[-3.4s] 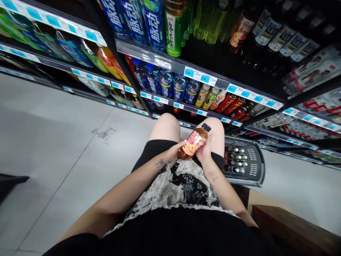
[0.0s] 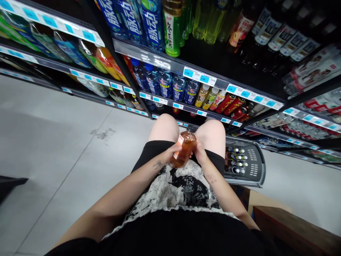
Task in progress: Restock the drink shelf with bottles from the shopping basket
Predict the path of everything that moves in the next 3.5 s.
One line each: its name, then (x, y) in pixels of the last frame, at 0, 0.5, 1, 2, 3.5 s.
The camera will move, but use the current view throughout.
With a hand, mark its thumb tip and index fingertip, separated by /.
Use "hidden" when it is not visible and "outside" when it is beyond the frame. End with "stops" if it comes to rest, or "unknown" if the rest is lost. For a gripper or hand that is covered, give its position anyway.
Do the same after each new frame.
peach tea bottle with black cap: (184, 149) (191, 145) (190, 144) (187, 145) (240, 47)
left hand: (182, 148)/(190, 149) (195, 157)/(194, 140) (188, 149)/(184, 135) (188, 149)/(186, 138) (154, 115)/(145, 114)
right hand: (196, 142)/(186, 132) (206, 135)/(187, 134) (182, 150)/(190, 135) (182, 150)/(184, 136) (232, 47)/(249, 42)

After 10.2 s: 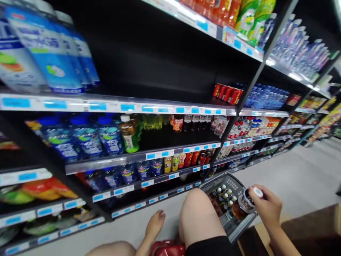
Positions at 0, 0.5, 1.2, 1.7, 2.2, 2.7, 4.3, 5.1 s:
oolong tea bottle with white cap: (248, 201) (199, 200) (171, 201) (173, 198) (174, 198) (185, 205) (175, 203) (175, 197)
left hand: (166, 216)/(169, 214) (169, 214)/(176, 209) (180, 221)/(177, 217) (179, 219)/(175, 207) (177, 216)/(169, 205) (184, 234)/(187, 220) (178, 222)/(176, 221) (156, 220)/(155, 223)
right hand: (252, 189)/(253, 190) (204, 185)/(205, 188) (171, 186)/(172, 181) (168, 203)/(172, 186) (169, 198)/(174, 186) (195, 175)/(178, 194) (178, 177)/(169, 191) (169, 197)/(176, 189)

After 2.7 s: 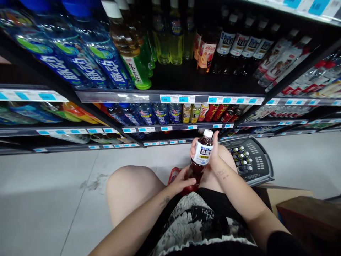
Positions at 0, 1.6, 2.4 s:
oolong tea bottle with white cap: (201, 158) (189, 152) (190, 146)
left hand: (196, 181)/(200, 168) (191, 169)/(189, 165) (171, 158)/(171, 159)
right hand: (219, 130)/(195, 146) (196, 128)/(184, 139) (184, 144)/(192, 139)

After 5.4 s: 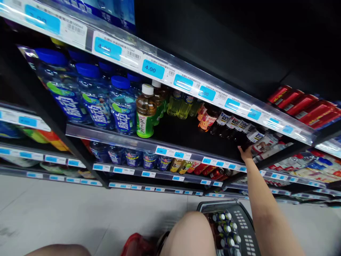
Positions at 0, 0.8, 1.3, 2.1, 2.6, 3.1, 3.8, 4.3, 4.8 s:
peach tea bottle with black cap: hidden hidden hidden hidden (220, 236) (217, 240) (251, 248) outside outside
right hand: (237, 145)/(246, 146) (238, 145)/(251, 144) (229, 222)/(232, 216) outside (220, 240)/(230, 240) (216, 240)/(220, 242) (266, 255)/(273, 250) outside outside

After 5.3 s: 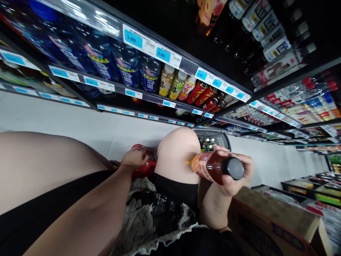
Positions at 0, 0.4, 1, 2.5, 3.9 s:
peach tea bottle with black cap: (214, 167) (215, 158) (212, 160) (219, 158) (221, 152)
right hand: (223, 177)/(235, 160) (231, 167)/(231, 145) (207, 165)/(214, 166) (216, 164)/(225, 164) (290, 168)/(236, 139)

